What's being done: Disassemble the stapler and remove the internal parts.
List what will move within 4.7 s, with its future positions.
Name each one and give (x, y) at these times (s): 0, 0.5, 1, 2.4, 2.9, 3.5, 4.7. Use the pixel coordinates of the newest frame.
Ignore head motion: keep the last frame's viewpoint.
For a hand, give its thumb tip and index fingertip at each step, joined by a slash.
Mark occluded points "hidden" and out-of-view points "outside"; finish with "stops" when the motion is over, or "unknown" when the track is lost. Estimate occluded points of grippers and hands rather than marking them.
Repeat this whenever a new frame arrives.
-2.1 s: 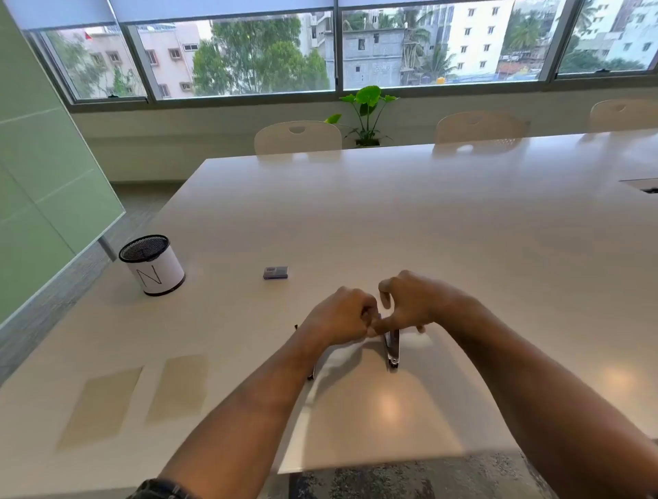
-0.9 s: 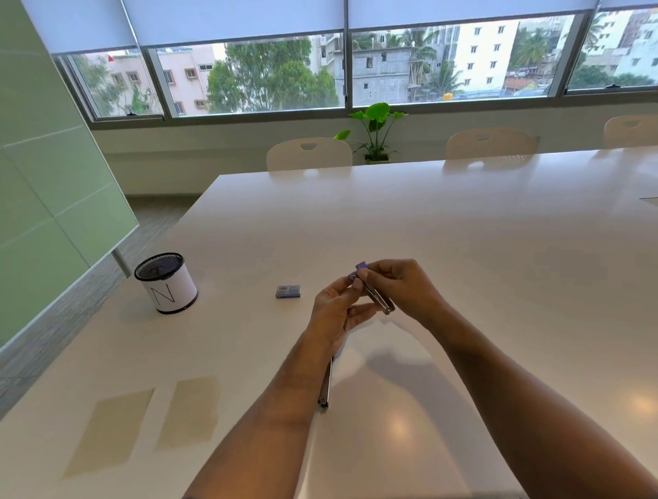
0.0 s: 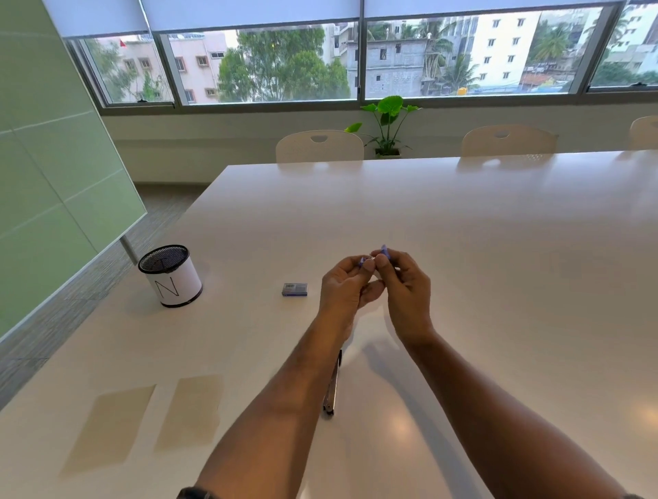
metal stapler with blue tips: (378, 261) (382, 257) (389, 281) (344, 298) (344, 305) (350, 312) (348, 315)
left hand: (372, 261)/(376, 256) (346, 266)/(345, 258) (368, 293)/(393, 270) (338, 296)/(348, 301) (333, 309)/(338, 300) (343, 318)/(343, 313) (335, 311)/(340, 301)
right hand: (379, 259)/(373, 256) (429, 248)/(412, 258) (411, 275)/(397, 285) (361, 270)/(363, 278) (370, 312)/(365, 302) (384, 301)/(383, 309) (375, 317)/(378, 313)

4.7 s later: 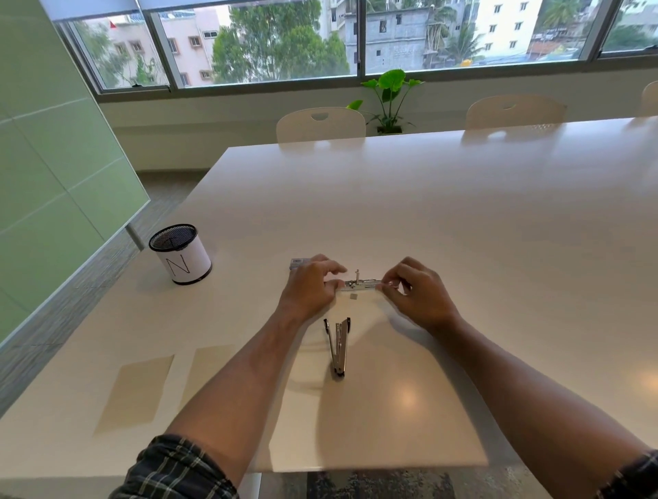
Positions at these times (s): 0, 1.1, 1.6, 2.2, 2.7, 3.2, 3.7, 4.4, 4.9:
left hand: (342, 282)/(347, 273) (349, 302)/(352, 297) (372, 294)/(364, 286) (360, 302)/(362, 303) (362, 304)/(363, 304) (361, 306)/(365, 307) (356, 301)/(367, 307) (379, 305)/(386, 313) (380, 308)/(377, 312)
right hand: (381, 286)/(385, 283) (360, 297)/(355, 300) (369, 288)/(365, 291) (381, 300)/(377, 301) (377, 295)/(386, 305) (385, 295)/(390, 305) (389, 293)/(389, 300) (402, 294)/(402, 305) (401, 295)/(408, 306)

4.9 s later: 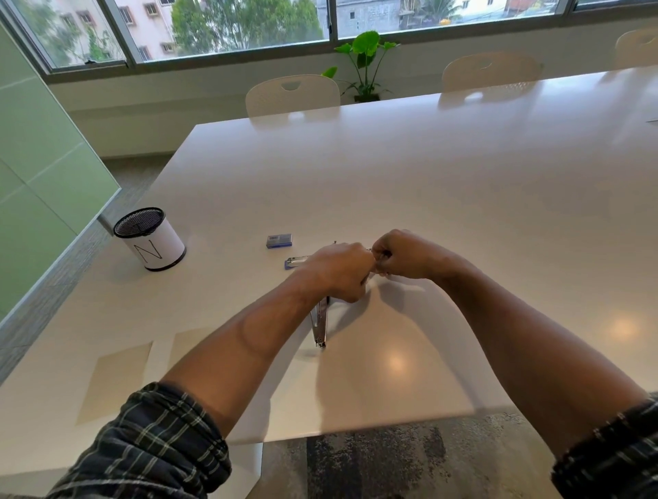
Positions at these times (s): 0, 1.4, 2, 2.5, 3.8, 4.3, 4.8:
left hand: (358, 278)/(355, 282) (346, 281)/(342, 284) (356, 278)/(351, 283) (355, 279)/(364, 281) (354, 255)/(354, 252) (356, 276)/(358, 287) (352, 281)/(348, 286)
right hand: (379, 264)/(386, 274) (360, 271)/(371, 277) (374, 273)/(375, 280) (377, 275)/(373, 282) (361, 258)/(361, 254) (376, 265)/(373, 262) (374, 264)/(370, 262)

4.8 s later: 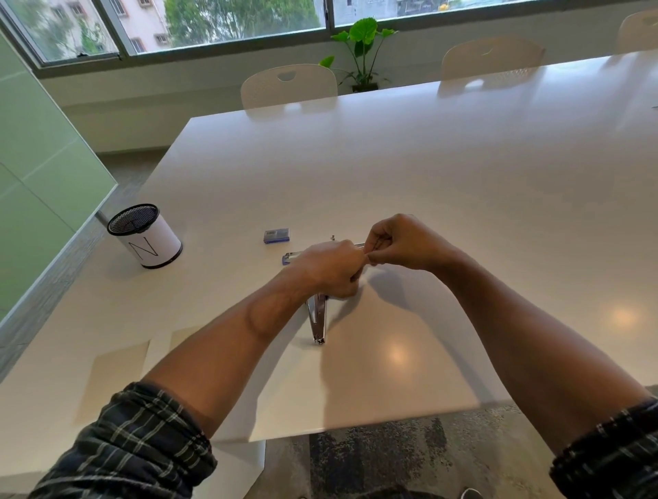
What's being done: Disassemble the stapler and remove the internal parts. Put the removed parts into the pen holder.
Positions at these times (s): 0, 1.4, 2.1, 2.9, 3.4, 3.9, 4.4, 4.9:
left hand: (351, 276)/(346, 281) (120, 209)/(122, 205) (140, 208)/(133, 207) (269, 234)/(265, 218) (278, 241)/(284, 231) (280, 243)/(280, 232) stops
right hand: (373, 259)/(369, 257) (161, 203)/(149, 201) (158, 210)/(140, 206) (280, 224)/(274, 216) (292, 240)/(284, 233) (304, 239)/(294, 225) (303, 229)/(294, 235) (306, 229)/(295, 235)

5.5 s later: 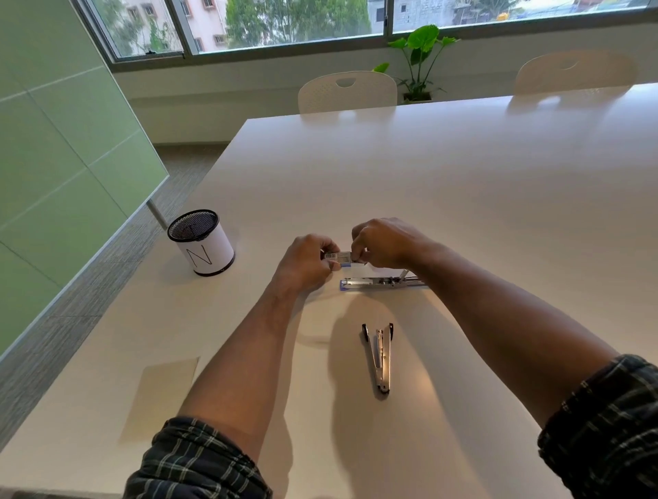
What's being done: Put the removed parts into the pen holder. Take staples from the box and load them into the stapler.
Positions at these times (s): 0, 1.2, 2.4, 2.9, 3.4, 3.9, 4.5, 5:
metal stapler with blue tips: (390, 282) (390, 282) (390, 282) (416, 288) (425, 281) (423, 280) (424, 284) (428, 283)
strip of silver staples: hidden (364, 257) (355, 245) (407, 255) (417, 263) (412, 271) (413, 272) hidden
left hand: (336, 266)/(338, 256) (337, 265)/(337, 253) (340, 259)/(343, 244) (399, 289)/(399, 275) (390, 279)/(417, 253) (396, 276)/(400, 262) (402, 277)/(402, 261) (399, 278)/(404, 257)
right hand: (361, 253)/(351, 262) (371, 260)/(373, 257) (358, 245)/(362, 244) (409, 257)/(409, 252) (429, 269)/(424, 264) (424, 273)/(416, 266) (422, 274)/(415, 269) (438, 283)/(445, 275)

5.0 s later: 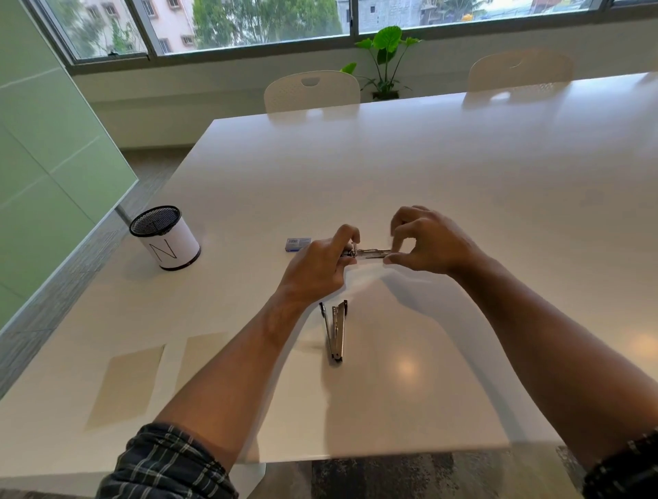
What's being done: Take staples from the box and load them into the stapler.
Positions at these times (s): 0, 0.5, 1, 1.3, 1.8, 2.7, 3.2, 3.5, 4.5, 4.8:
metal stapler with blue tips: (360, 253) (369, 256) (365, 262) (374, 271) (384, 278) (416, 319) (418, 322) (414, 321) (413, 319) (405, 315)
left hand: (352, 259)/(354, 239) (359, 259)/(370, 250) (369, 253)/(363, 234) (383, 270)/(381, 249) (392, 270)/(390, 253) (408, 312)/(401, 294) (401, 314)/(404, 303) (400, 312)/(402, 299) (401, 313)/(392, 297) (298, 311)/(291, 292)
right hand: (387, 261)/(393, 254) (397, 258)/(385, 250) (384, 255)/(382, 240) (384, 260)/(379, 239) (377, 255)/(381, 252) (401, 291)/(411, 287) (405, 300)/(416, 296) (400, 299)/(411, 293) (398, 297)/(408, 295) (379, 297)/(396, 290)

